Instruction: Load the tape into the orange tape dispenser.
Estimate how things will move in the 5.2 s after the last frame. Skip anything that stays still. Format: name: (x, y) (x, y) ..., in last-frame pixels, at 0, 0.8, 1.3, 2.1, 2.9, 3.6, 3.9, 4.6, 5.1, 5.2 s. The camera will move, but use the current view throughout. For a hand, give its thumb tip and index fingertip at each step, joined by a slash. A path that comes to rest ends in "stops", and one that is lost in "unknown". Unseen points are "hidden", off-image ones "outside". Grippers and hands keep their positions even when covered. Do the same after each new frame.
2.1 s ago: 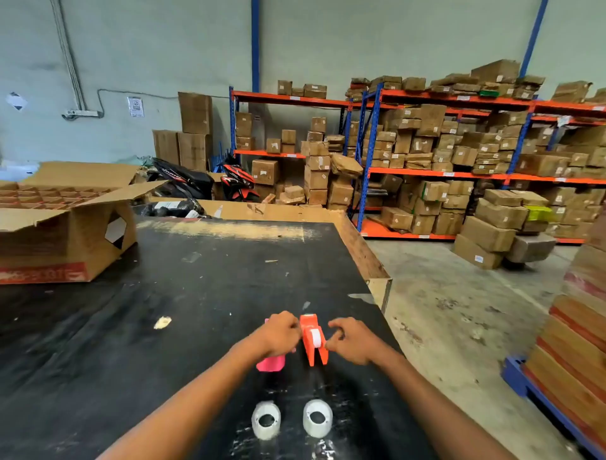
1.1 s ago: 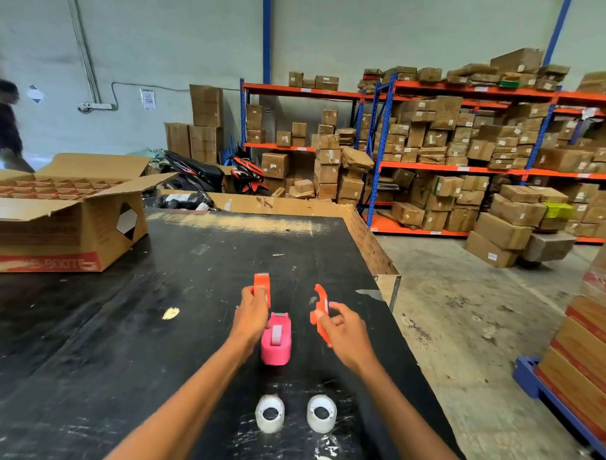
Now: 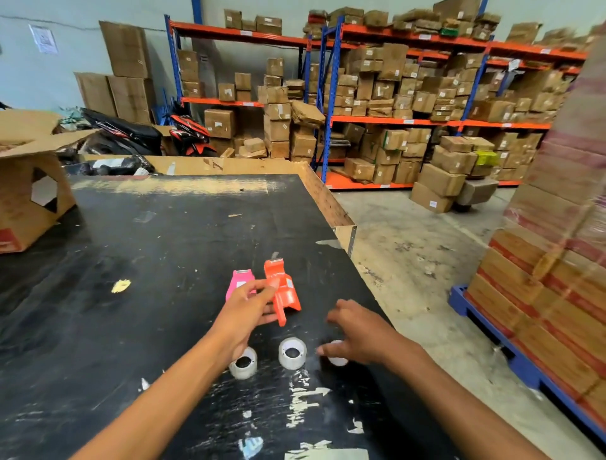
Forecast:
orange tape dispenser body: (276, 288) (241, 293) (232, 288) (240, 284) (240, 269) (253, 285) (254, 296) (281, 285) stops
orange dispenser side cover: (291, 294) (291, 294) (281, 288) (257, 274) (247, 273) (261, 287) (262, 298) (292, 285) stops
clear tape roll: (292, 353) (261, 299) (245, 294) (250, 291) (253, 284) (262, 298) (264, 312) (285, 291) stops
left hand: (278, 280)/(284, 284) (243, 284)/(252, 295) (234, 282)/(241, 290) (241, 275)/(255, 286) (241, 263)/(256, 261) (255, 273)/(272, 277) (274, 303)/(275, 283) (285, 273)/(275, 284) (278, 284)/(290, 291) (278, 286)/(291, 291)
right hand: (317, 352)/(329, 330) (261, 304)/(264, 264) (276, 285)/(280, 286) (260, 288)/(258, 270) (252, 268)/(247, 256) (262, 246)/(265, 251) (261, 257)/(265, 264) (294, 264)/(284, 282) (290, 274)/(288, 294) (292, 276)/(288, 293)

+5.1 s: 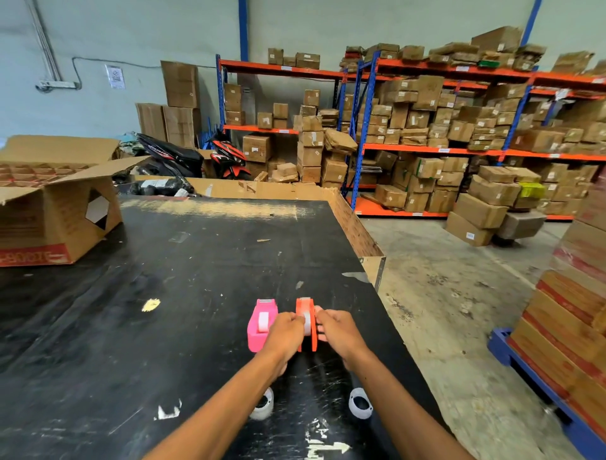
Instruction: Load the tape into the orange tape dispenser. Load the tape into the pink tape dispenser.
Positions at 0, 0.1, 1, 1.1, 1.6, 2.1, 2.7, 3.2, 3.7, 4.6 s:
clear tape roll: (262, 404) (262, 404) (262, 404) (262, 404) (262, 404) (262, 404) (262, 404) (262, 404) (253, 388) (233, 341)
empty white tape core: (263, 322) (263, 322) (265, 322) (265, 321) (279, 304) (287, 312) (299, 329) (318, 403) stops
small clear plastic spindle: hidden hidden hidden hidden (276, 304) (283, 316) (285, 338) (251, 352) (220, 360) (225, 342)
left hand: (300, 317)/(312, 326) (299, 320)/(313, 326) (267, 353)/(266, 330) (272, 347)/(265, 328) (257, 338)/(253, 301) (287, 316)/(291, 321) (287, 337)/(288, 339) (258, 352)/(262, 342) (217, 355)/(227, 349) (221, 336)/(227, 349)
right hand: (313, 308)/(310, 329) (314, 310)/(310, 327) (268, 328)/(264, 330) (266, 326)/(264, 323) (270, 315)/(268, 302) (281, 322)/(281, 309) (301, 345)/(291, 332) (302, 382)/(293, 382) (243, 397)/(247, 382) (227, 360)/(233, 309)

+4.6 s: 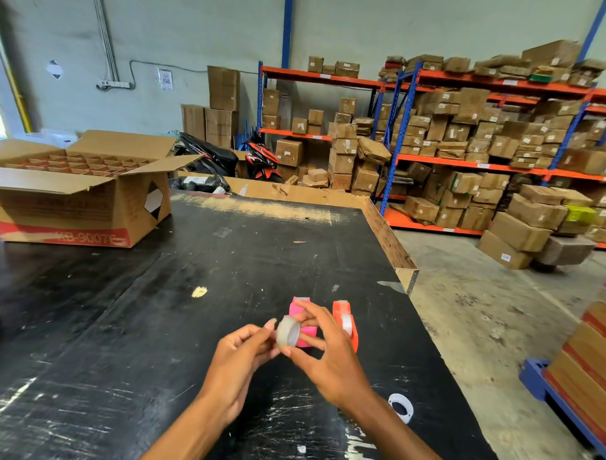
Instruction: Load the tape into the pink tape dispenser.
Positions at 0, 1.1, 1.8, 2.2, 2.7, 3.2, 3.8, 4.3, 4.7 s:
clear tape roll: (288, 332) (297, 321) (304, 321) (303, 323) (304, 321) stops
small clear plastic spindle: (279, 332) (290, 320) hidden hidden hidden hidden hidden hidden hidden
left hand: (275, 325)/(281, 339) (303, 333)/(297, 311) (309, 334)/(307, 311) (310, 332)/(305, 307) (308, 333)/(297, 306) (307, 322)/(297, 306) (306, 311)/(296, 320) stops
right hand: (281, 348)/(289, 302) (304, 313)/(304, 298) (296, 312)/(308, 311) (294, 314)/(306, 318) (304, 311)/(306, 309) (312, 297)/(302, 297) (309, 287)/(303, 293) (310, 286)/(302, 295) (309, 294)/(300, 299)

